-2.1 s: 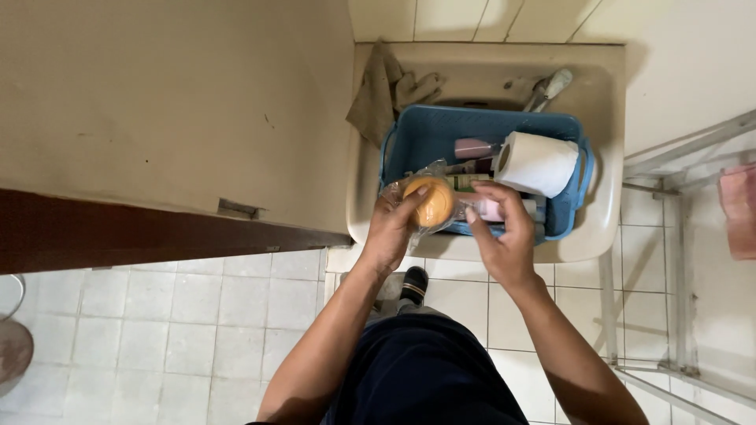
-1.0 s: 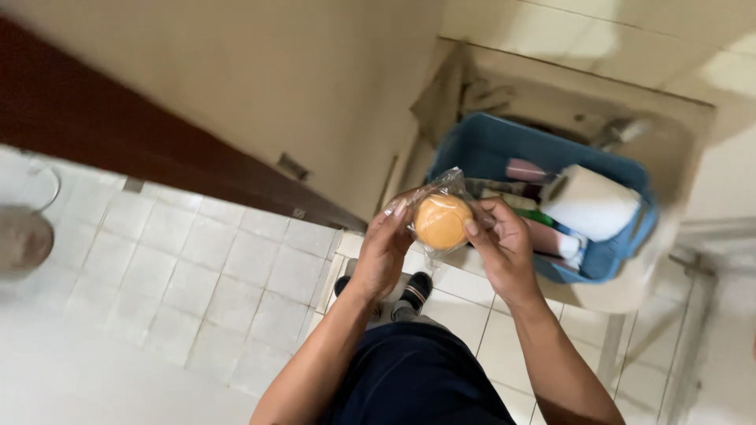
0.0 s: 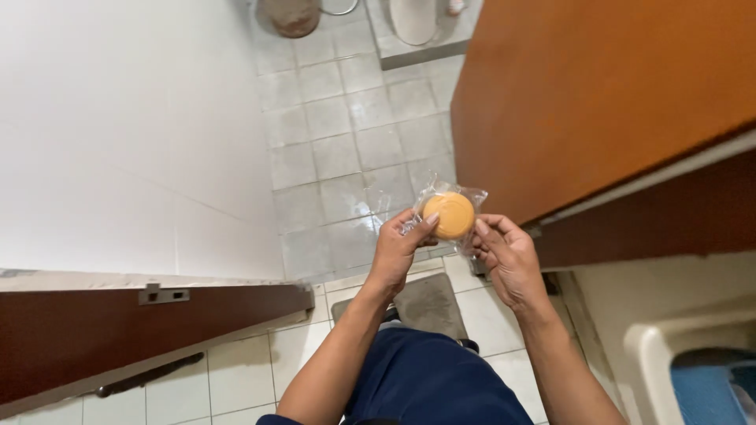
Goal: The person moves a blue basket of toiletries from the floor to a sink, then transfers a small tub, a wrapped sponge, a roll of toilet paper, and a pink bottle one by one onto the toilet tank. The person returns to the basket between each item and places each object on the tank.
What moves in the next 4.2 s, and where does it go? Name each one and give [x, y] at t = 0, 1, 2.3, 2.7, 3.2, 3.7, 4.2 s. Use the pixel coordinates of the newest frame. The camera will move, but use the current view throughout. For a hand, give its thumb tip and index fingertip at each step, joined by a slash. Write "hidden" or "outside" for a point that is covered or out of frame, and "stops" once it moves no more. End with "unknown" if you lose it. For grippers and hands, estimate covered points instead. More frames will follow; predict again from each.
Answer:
round orange sponge in clear wrapper: [449, 216] [314, 61] outside outside outside outside outside
left hand: [432, 217]/[439, 211] [293, 53]/[296, 51] outside outside outside outside outside
right hand: [483, 222]/[477, 219] [325, 54]/[320, 59] outside outside outside outside outside

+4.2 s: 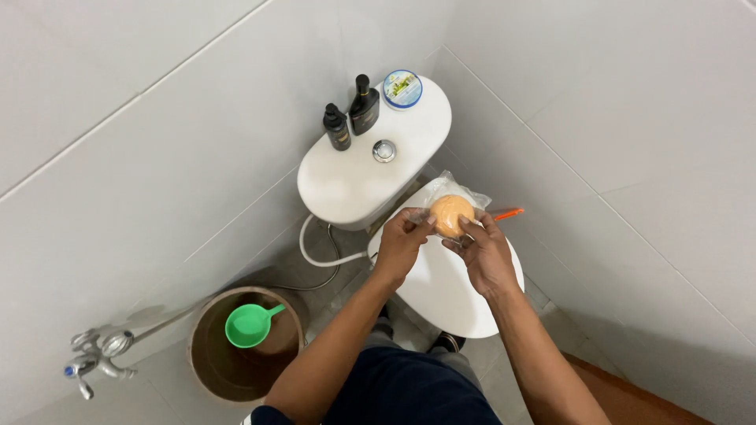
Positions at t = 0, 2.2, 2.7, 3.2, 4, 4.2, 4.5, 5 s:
round orange sponge in clear wrapper: [451, 216] [446, 141] [446, 141] [446, 141] hidden hidden hidden hidden
right hand: [467, 216]/[463, 209] [459, 317]/[452, 317] [561, 406]/[545, 401] outside outside outside outside outside

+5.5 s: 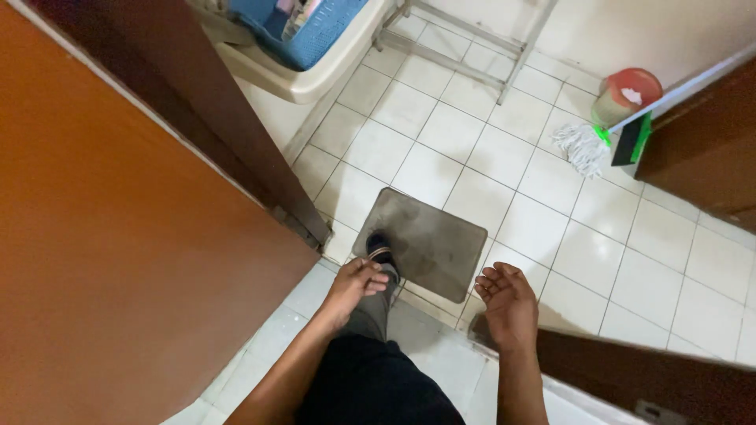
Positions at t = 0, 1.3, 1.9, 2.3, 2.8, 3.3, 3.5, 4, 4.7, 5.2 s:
left hand: [376, 267]/[381, 269] [409, 87]/[409, 82] outside outside outside outside outside outside outside outside
right hand: [509, 269]/[499, 267] [448, 41]/[442, 50] outside outside outside outside outside outside outside outside

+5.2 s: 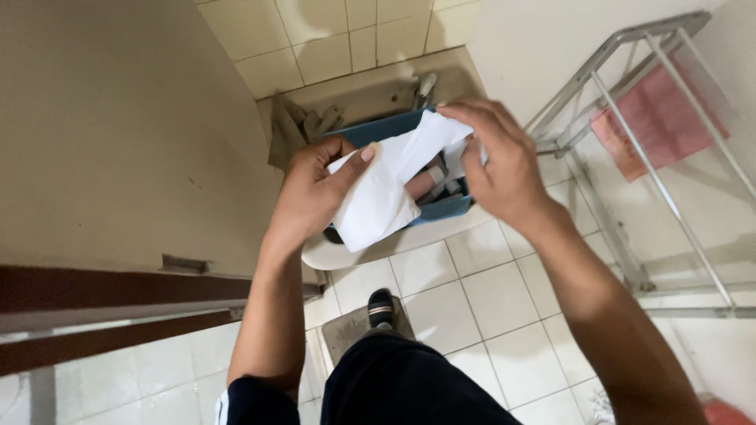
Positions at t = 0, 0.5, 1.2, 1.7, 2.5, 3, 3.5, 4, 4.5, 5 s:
white toilet paper roll: [372, 201] [368, 228] [365, 228] [355, 227] [333, 232] [293, 239] [207, 240] [179, 261] [249, 256] [252, 278]
left hand: [371, 149]/[359, 175] [390, 184]/[380, 198] [387, 186]/[373, 201] [366, 177]/[349, 205] [287, 180]/[308, 197] [208, 221]/[240, 221] [122, 283]/[161, 263] [104, 297]/[134, 289] [188, 316]/[183, 277] [219, 297]/[207, 283]
right hand: [471, 142]/[447, 110] [420, 219]/[420, 207] [417, 240]/[410, 226] [434, 230]/[441, 222] [401, 222]/[404, 209] [320, 244]/[305, 227] [273, 289]/[261, 291] [254, 301]/[240, 304] [290, 217]/[274, 222] [261, 225]/[260, 204]

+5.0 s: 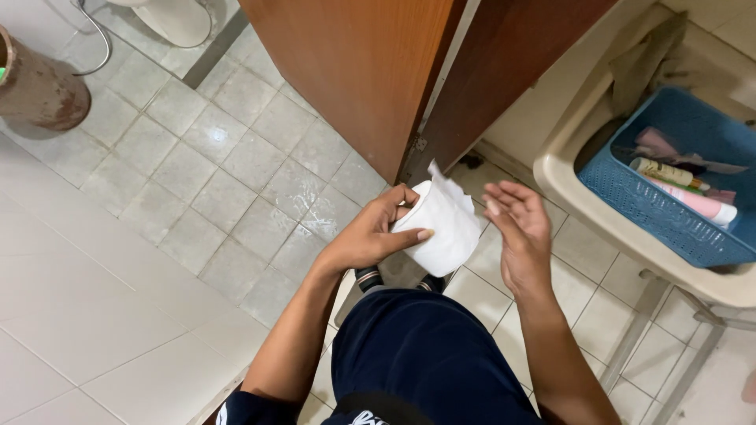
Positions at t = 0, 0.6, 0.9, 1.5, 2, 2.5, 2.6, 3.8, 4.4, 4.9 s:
white toilet paper roll: [437, 228] [432, 247] [431, 250] [434, 226] [424, 219] [420, 215] [416, 215] [190, 205] [58, 156] outside
left hand: [429, 235]/[422, 212] [416, 250]/[422, 220] [413, 248]/[423, 219] [399, 213]/[420, 189] [384, 194]/[414, 181] [376, 194]/[406, 186] [373, 194]/[402, 187] [180, 234]/[184, 204] [40, 197]/[58, 178] outside/[5, 118]
right hand: [495, 206]/[500, 184] [499, 194]/[494, 186] [507, 193]/[503, 184] [497, 212]/[494, 192] [395, 263]/[459, 192] [392, 249]/[454, 186] [389, 250]/[448, 184] [167, 194]/[182, 156] [40, 154]/[61, 146] outside

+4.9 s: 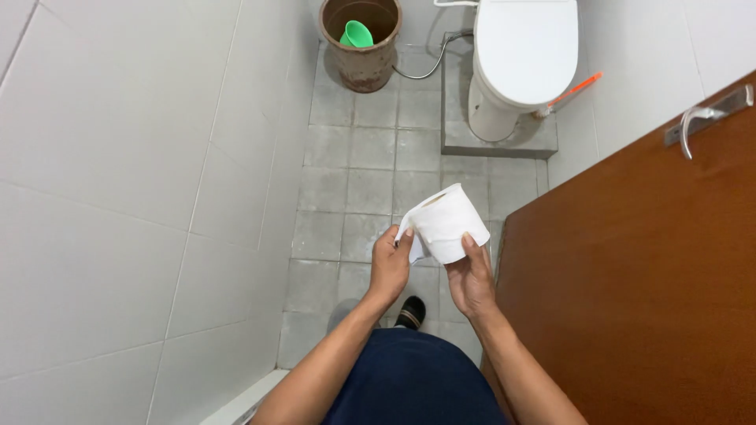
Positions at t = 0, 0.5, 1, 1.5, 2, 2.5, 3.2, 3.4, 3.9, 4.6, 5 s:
white toilet paper roll: [449, 224] [410, 98] [400, 6] outside outside outside outside outside outside stops
left hand: [414, 231]/[415, 246] [378, 115]/[382, 118] [395, 17]/[395, 31] outside outside outside outside outside outside [513, 6]/[512, 12] [501, 90]/[497, 97]
right hand: [470, 237]/[458, 215] [406, 126]/[437, 101] [391, 38]/outside outside outside outside outside outside outside [476, 36]/[481, 47] [445, 131]/[448, 141]

